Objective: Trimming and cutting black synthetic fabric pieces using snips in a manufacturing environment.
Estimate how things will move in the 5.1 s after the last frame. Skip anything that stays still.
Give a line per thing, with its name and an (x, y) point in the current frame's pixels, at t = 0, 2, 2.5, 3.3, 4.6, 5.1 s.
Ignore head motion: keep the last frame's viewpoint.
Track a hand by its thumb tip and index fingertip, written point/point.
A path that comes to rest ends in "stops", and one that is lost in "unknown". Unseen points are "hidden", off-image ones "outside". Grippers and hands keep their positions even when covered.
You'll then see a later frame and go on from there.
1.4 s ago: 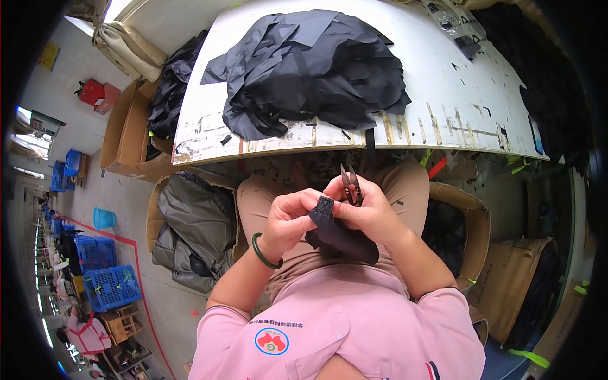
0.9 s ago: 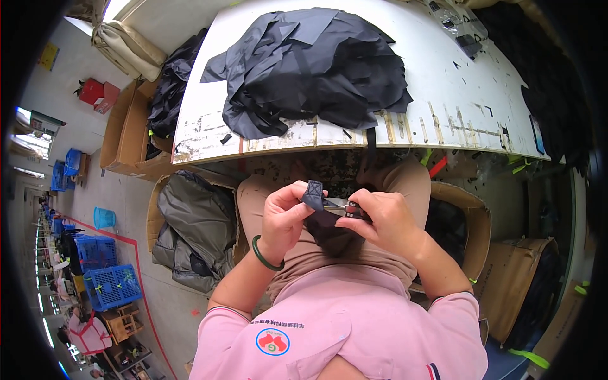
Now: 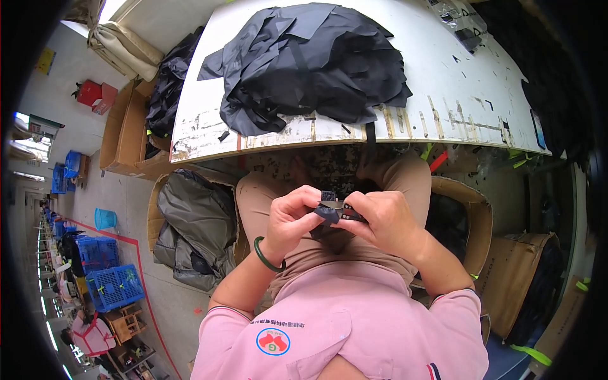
black thread snips: (344, 213) (344, 237) (371, 177) hidden (316, 197) (348, 182)
black fabric piece: (330, 223) (321, 259) (328, 214) (441, 200) hidden hidden
black fabric piece: hidden hidden hidden (242, 72) (258, 156) (351, 239)
left hand: (322, 216)/(325, 212) (312, 251)/(321, 249) (313, 199)/(319, 192) (239, 84)/(229, 76) (238, 174)/(239, 150) (332, 228)/(314, 173)
right hand: (339, 225)/(354, 210) (349, 252)/(359, 232) (358, 185)/(364, 179) (483, 256)/(482, 261) (290, 204)/(299, 168) (338, 198)/(338, 179)

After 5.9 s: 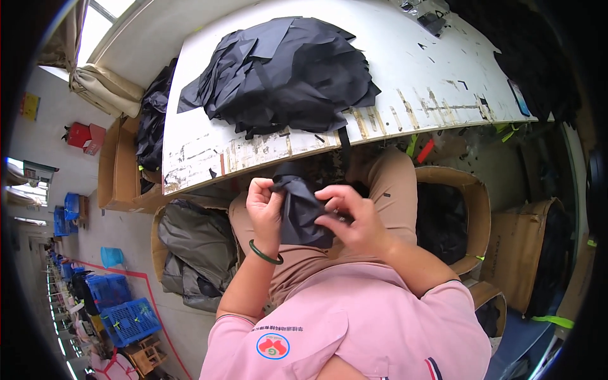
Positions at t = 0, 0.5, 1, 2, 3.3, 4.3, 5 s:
black thread snips: (365, 136) (385, 111) (368, 159) (324, 180) (337, 187) (312, 208) (312, 210)
black fabric piece: (301, 209) (337, 192) (330, 196) (312, 203) (321, 218) (292, 199) (291, 194)
left hand: (282, 187)/(275, 182) (305, 192)/(305, 188) (299, 194)/(297, 195) (303, 197)/(280, 168) (319, 219)/(320, 208) (296, 206)/(291, 203) (299, 212)/(293, 208)
right hand: (325, 219)/(324, 194) (373, 118)/(365, 121) (347, 174)/(350, 157) (316, 194)/(322, 175) (326, 201)/(334, 198) (315, 219)/(324, 231) (303, 228)/(321, 217)

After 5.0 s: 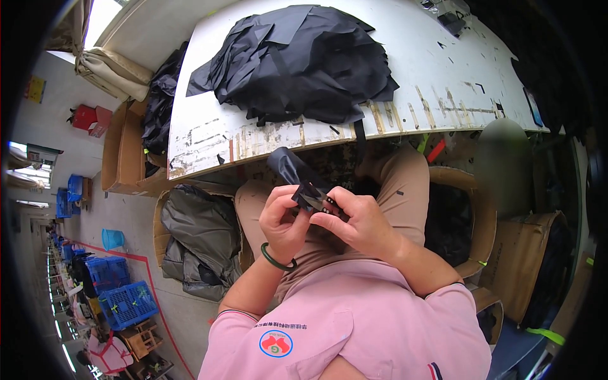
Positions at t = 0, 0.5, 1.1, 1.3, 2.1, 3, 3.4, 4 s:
black thread snips: (325, 204) (326, 204) (327, 207) (330, 208) (344, 212) (352, 222) (347, 237) (344, 245)
black fabric piece: (304, 185) (304, 185) (308, 189) (309, 188) (330, 211) (328, 236) (319, 255) (318, 261)
left hand: (311, 205)/(305, 200) (312, 207)/(306, 202) (316, 211)/(310, 207) (316, 213)/(311, 209) (312, 224)/(313, 218) (312, 240)/(316, 234) (313, 251)/(319, 248) (317, 259)/(322, 257)
right hand: (315, 222)/(334, 211) (317, 219)/(334, 209) (317, 222)/(335, 215) (320, 220)/(336, 214) (338, 232)/(357, 221) (351, 244)/(365, 226) (352, 255)/(361, 235) (346, 260)/(357, 241)

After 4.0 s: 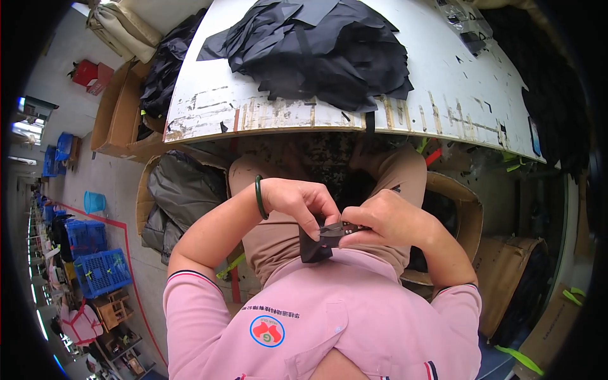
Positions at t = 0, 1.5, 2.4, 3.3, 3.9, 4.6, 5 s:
black thread snips: (346, 229) (355, 198) (372, 181) hidden hidden (348, 20) (382, 35)
black fabric piece: (316, 242) (339, 197) (344, 190) (457, 212) hidden hidden hidden
black fabric piece: hidden hidden hidden hidden hidden (316, 64) (356, 142)
left hand: (316, 241)/(321, 239) (335, 199)/(340, 193) (352, 209)/(356, 198) (260, 44)/(241, 41) (296, 82)/(281, 68) (269, 94)/(264, 83) (272, 52)/outside
right hand: (346, 245)/(359, 227) (349, 213)/(368, 203) (354, 195)/(366, 190) (465, 268)/(467, 272) (468, 192)/(467, 193) (336, 22)/(332, 13) (452, 78)/(437, 98)

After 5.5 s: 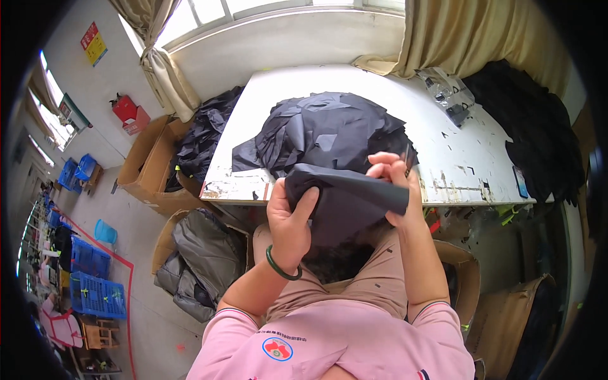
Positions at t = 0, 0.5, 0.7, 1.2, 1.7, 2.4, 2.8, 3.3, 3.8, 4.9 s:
black thread snips: (408, 160) (461, 195) (449, 176) (410, 147) (387, 202) (354, 224) (354, 228) (359, 216) (350, 227) (331, 240)
black fabric piece: (344, 204) (376, 225) (353, 217) (336, 204) (336, 221) (335, 237) (337, 247) (340, 251) (328, 238) (324, 236)
left hand: (316, 194)/(305, 182) (334, 254)/(326, 220) (295, 208)/(307, 186) (296, 190)/(298, 176) (318, 218)/(306, 190) (323, 225)/(328, 221) (328, 241)/(332, 229) (330, 245)/(333, 240) (318, 231)/(315, 228) (321, 241)/(318, 235)
right hand: (394, 167)/(371, 158) (426, 197)/(423, 170) (422, 167)/(423, 142) (384, 152)/(385, 140) (371, 203)/(377, 188) (339, 230)/(345, 223) (340, 231)/(348, 227) (341, 229)/(342, 223) (342, 236)/(348, 233) (320, 250)/(333, 245)

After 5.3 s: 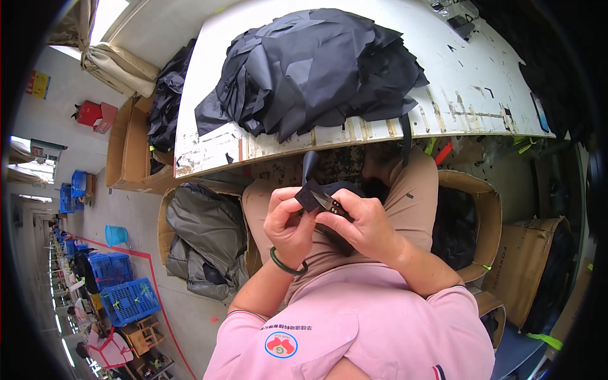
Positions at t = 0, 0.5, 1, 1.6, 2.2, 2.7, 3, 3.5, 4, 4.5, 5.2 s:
black thread snips: (333, 205) (341, 201) (352, 208) (356, 213) (364, 230) (355, 242) (354, 242) (364, 216) (357, 212) (356, 214) (512, 216)
black fabric piece: (319, 199) (327, 208) (341, 227) (347, 233) (337, 246) (335, 253) (335, 254) (344, 238) (345, 231) (346, 232) (417, 202)
left hand: (317, 206)/(312, 202) (321, 211)/(317, 205) (324, 221)/(327, 215) (327, 229)/(331, 223) (315, 248)/(321, 244) (319, 258)/(322, 253) (321, 259)/(323, 255) (333, 232)/(337, 227) (335, 215)/(340, 206) (337, 218)/(342, 209) (239, 101)/(225, 97)
right hand: (319, 221)/(333, 210) (329, 217)/(346, 214) (349, 228)/(365, 214) (352, 229)/(371, 216) (364, 254)/(377, 233) (358, 262)/(368, 239) (357, 261)/(369, 239) (359, 246)/(373, 227) (351, 233)/(371, 214) (351, 230)/(370, 214) (503, 215)/(501, 220)

